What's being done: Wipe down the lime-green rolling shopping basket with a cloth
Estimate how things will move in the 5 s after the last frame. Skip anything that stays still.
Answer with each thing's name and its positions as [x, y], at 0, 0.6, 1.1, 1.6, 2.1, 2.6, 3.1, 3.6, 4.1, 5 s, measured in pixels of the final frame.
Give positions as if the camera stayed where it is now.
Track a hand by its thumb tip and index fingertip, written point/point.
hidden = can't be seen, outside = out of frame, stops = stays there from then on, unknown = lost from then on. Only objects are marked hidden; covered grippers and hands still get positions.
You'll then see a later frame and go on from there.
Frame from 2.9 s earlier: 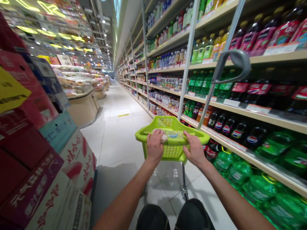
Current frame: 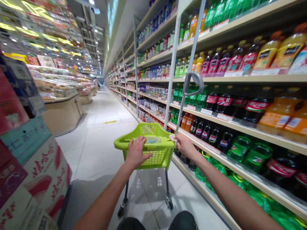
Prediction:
small white cloth: [173, 137] [177, 134] [163, 139] [166, 138] [170, 138] [171, 139] [169, 140] [154, 141] [143, 142] [130, 143]
left hand: [151, 153]/[147, 139] [148, 150]/[147, 140] [150, 151]/[148, 141] [150, 151]/[148, 140] [150, 151]/[149, 141] [150, 152]/[149, 141] [150, 152]/[149, 141] [155, 149]/[156, 139] [140, 147]/[144, 141] [132, 149]/[135, 142]
right hand: [178, 141]/[173, 140] [180, 138]/[175, 137] [162, 145]/[159, 139] [167, 148]/[163, 140] [170, 149]/[166, 139] [171, 149]/[167, 139] [169, 149]/[166, 139] [167, 145]/[167, 134] [164, 147]/[164, 138] [166, 150]/[164, 141]

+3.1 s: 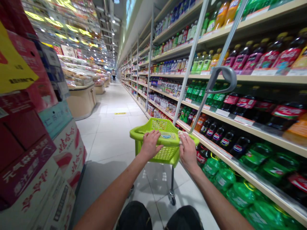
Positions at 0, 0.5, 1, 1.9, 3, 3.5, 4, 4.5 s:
small white cloth: [182, 135] [167, 135] [156, 134] [144, 133] [170, 136] [167, 138] [168, 138] [172, 139]
left hand: [162, 145]/[161, 134] [166, 143]/[168, 134] [152, 139]/[156, 133] [146, 139]/[148, 133] [169, 148]/[173, 142] [166, 143]/[167, 131] [159, 148]/[156, 134] [156, 141]/[156, 135]
right hand: [181, 145]/[179, 134] [179, 140]/[181, 130] [176, 142]/[176, 133] [177, 145]/[176, 136] [180, 146]/[179, 136] [175, 143]/[175, 133] [172, 146]/[165, 139] [172, 148]/[167, 139]

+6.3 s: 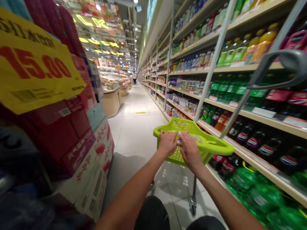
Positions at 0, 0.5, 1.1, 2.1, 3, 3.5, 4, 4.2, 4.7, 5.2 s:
small white cloth: [180, 139] [193, 140] [199, 140] [207, 140] [223, 145] [229, 143] [199, 141] [205, 142] [189, 139] [189, 138]
left hand: [180, 138]/[179, 133] [181, 138]/[181, 134] [185, 142]/[181, 133] [187, 143]/[183, 134] [180, 143]/[176, 135] [175, 142]/[171, 134] [175, 142]/[172, 134] stops
right hand: [185, 147]/[181, 136] [197, 152]/[190, 142] [202, 149]/[195, 139] [207, 150]/[202, 137] [226, 151]/[219, 141] [230, 147]/[221, 139] [201, 149]/[195, 140] [209, 154]/[200, 143] [195, 150]/[186, 141] [193, 149]/[185, 139]

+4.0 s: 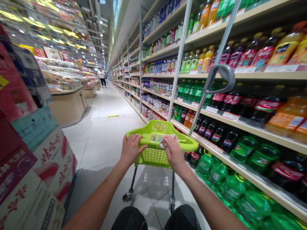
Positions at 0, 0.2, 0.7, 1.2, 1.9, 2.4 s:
small white cloth: [167, 141] [172, 141] [158, 140] [158, 139] [172, 140] [168, 143]
left hand: [146, 145]/[142, 137] [147, 145]/[143, 138] [146, 145]/[143, 138] [148, 147]/[144, 139] [147, 147]/[144, 138] [166, 149]/[168, 138]
right hand: [169, 148]/[163, 140] [175, 151]/[168, 142] [163, 150]/[155, 142] [162, 148]/[155, 140] [173, 148]/[169, 138] [175, 142]/[177, 131]

